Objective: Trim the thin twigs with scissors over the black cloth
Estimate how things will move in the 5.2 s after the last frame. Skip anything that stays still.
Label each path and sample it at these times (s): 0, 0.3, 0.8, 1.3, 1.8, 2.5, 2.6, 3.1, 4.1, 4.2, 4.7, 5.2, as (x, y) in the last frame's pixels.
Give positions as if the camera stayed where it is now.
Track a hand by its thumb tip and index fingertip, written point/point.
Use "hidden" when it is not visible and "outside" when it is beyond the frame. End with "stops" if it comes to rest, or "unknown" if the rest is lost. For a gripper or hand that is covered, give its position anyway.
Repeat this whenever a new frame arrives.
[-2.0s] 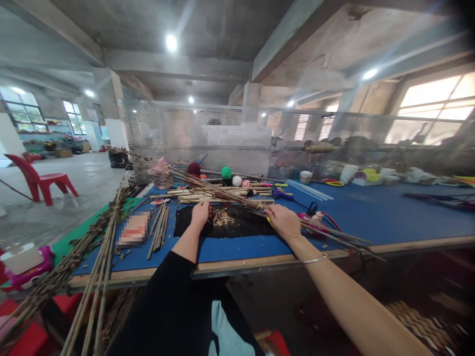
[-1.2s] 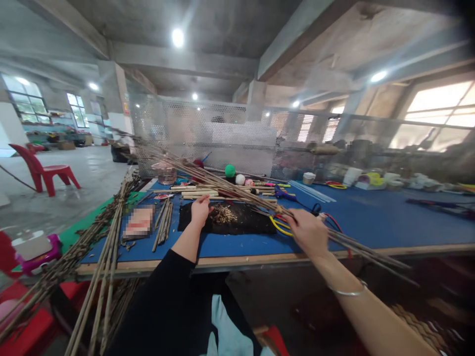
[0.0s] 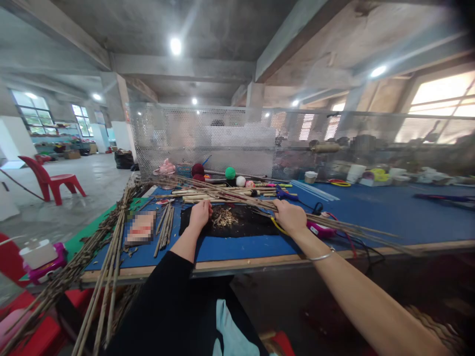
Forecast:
bundle of long thin twigs: (261, 205) (257, 210) (257, 207) (254, 210) (255, 211) (256, 208) (256, 210) (259, 209) (261, 216) (263, 214) (275, 215) (298, 213)
left hand: (208, 199)/(211, 205) (213, 197)/(212, 201) (214, 207)/(211, 213) (214, 203)/(206, 198) (212, 202)/(210, 200) (203, 200)/(203, 200) (200, 197)/(199, 199) (208, 203)/(208, 206) (202, 194)/(200, 193) (201, 193)/(202, 194) (194, 201)/(195, 203) (175, 196)/(170, 190)
right hand: (277, 210)/(275, 206) (270, 213)/(272, 211) (260, 212)/(265, 207) (258, 215)/(263, 211) (258, 216)/(263, 213) (263, 214)/(269, 212) (263, 215)/(269, 212) (267, 215)/(272, 213) (266, 220)/(269, 215) (267, 220)/(270, 215) (279, 217)/(282, 214) (323, 225)/(323, 217)

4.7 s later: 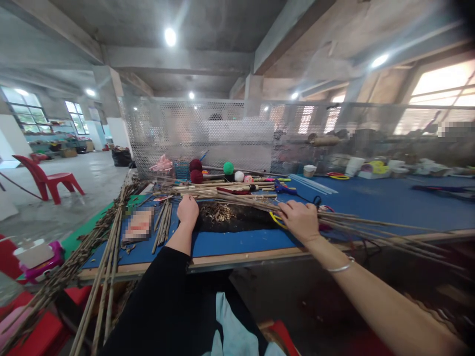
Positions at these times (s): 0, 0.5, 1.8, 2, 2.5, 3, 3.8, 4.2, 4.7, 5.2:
bundle of long thin twigs: (273, 209) (296, 206) (284, 224) (281, 223) (267, 209) (260, 212) (266, 219) stops
left hand: (191, 196)/(193, 199) (172, 191)/(167, 186) (191, 192)/(193, 196) (196, 188)/(195, 192) (211, 200)/(207, 203) (213, 194)/(204, 193) (212, 200)/(213, 198) (207, 197)/(208, 197) (211, 187)/(209, 194) (212, 190)/(211, 196)
right hand: (277, 210)/(280, 207) (321, 217)/(320, 210) (254, 224)/(254, 208) (257, 216)/(257, 217) (263, 209)/(262, 217) (263, 218)/(263, 220) (262, 219)/(266, 223) (266, 214)/(267, 220) (265, 221)/(267, 228) (266, 221)/(266, 228)

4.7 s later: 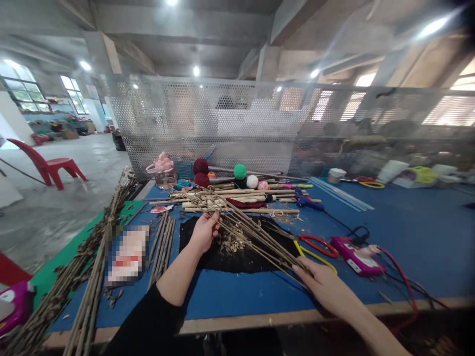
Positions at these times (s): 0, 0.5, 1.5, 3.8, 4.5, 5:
bundle of long thin twigs: (301, 268) (299, 267) (302, 267) (300, 263) (300, 263) (296, 259)
left hand: (221, 211)/(217, 217) (222, 215)/(220, 219) (218, 212)/(212, 206) (222, 227)/(223, 228) (192, 196)/(197, 201) (188, 202)/(197, 197)
right hand: (293, 264)/(292, 268) (294, 266)/(292, 270) (300, 269)/(294, 266) (296, 265)/(293, 268) (315, 272)/(301, 253) (311, 270)/(297, 251)

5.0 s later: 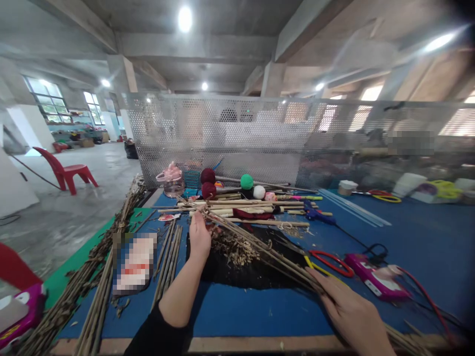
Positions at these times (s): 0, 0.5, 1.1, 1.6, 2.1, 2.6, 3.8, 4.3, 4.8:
bundle of long thin twigs: (308, 279) (311, 280) (310, 279) (310, 285) (313, 285) (316, 281) (317, 292) (323, 291) (321, 291)
left hand: (197, 213)/(205, 208) (212, 217)/(219, 223) (220, 221)/(217, 222) (214, 215)/(212, 224) (212, 218)/(215, 227) (217, 225)/(219, 226) (204, 213)/(208, 215) (194, 210)/(199, 212) (206, 216)/(206, 219)
right hand: (325, 292)/(309, 271) (329, 291)/(313, 272) (329, 290)/(314, 271) (328, 295)/(311, 275) (329, 292)/(311, 273) (328, 291)/(314, 275) (334, 300)/(315, 280) (332, 301)/(321, 290) (330, 302)/(321, 293)

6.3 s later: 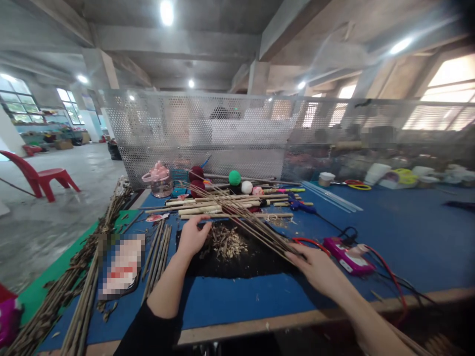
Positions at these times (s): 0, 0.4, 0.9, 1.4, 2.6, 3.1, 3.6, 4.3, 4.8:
bundle of long thin twigs: (289, 251) (278, 260) (278, 266) (278, 266) (269, 250) (263, 239) (248, 239) (216, 198) (209, 212)
left hand: (210, 222)/(209, 221) (206, 220)/(204, 213) (210, 220)/(205, 213) (209, 219)/(208, 216) (197, 214)/(194, 209) (223, 232)/(220, 218) (202, 213)/(202, 213) (162, 193)/(166, 190) (206, 207)/(204, 204)
right hand: (288, 252)/(281, 250) (253, 246)/(247, 246) (246, 247)/(243, 246) (247, 248)/(242, 247) (259, 251)/(265, 259) (261, 241)/(263, 248) (228, 230)/(228, 213) (283, 214)/(274, 204) (249, 222)/(246, 208)

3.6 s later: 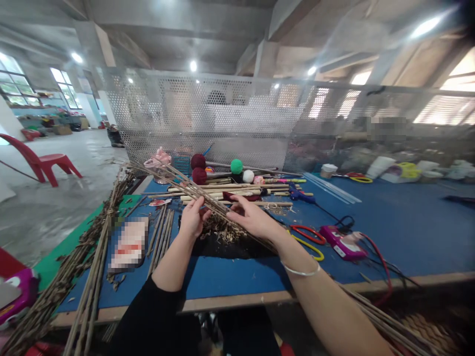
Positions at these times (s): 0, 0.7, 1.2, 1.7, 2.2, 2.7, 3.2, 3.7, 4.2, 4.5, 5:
bundle of long thin twigs: (249, 223) (219, 183) (211, 197) (211, 203) (210, 203) (208, 204) (208, 202) (209, 204) stops
left hand: (204, 198)/(204, 198) (166, 176)/(170, 174) (208, 192)/(207, 189) (206, 201)/(205, 192) (205, 201)/(202, 193) (204, 199)/(201, 195) (205, 200)/(202, 195) (205, 201)/(202, 196) (202, 199)/(197, 194) (205, 200)/(200, 197) (205, 200)/(202, 197)
right hand: (229, 214)/(230, 199) (284, 200)/(275, 191) (249, 208)/(247, 195) (239, 208)/(233, 204) (239, 205)/(237, 206) (228, 209)/(230, 201) (230, 205)/(228, 207) (231, 207)/(232, 209) (229, 214)/(230, 216) (222, 206)/(224, 200) (229, 209)/(229, 214)

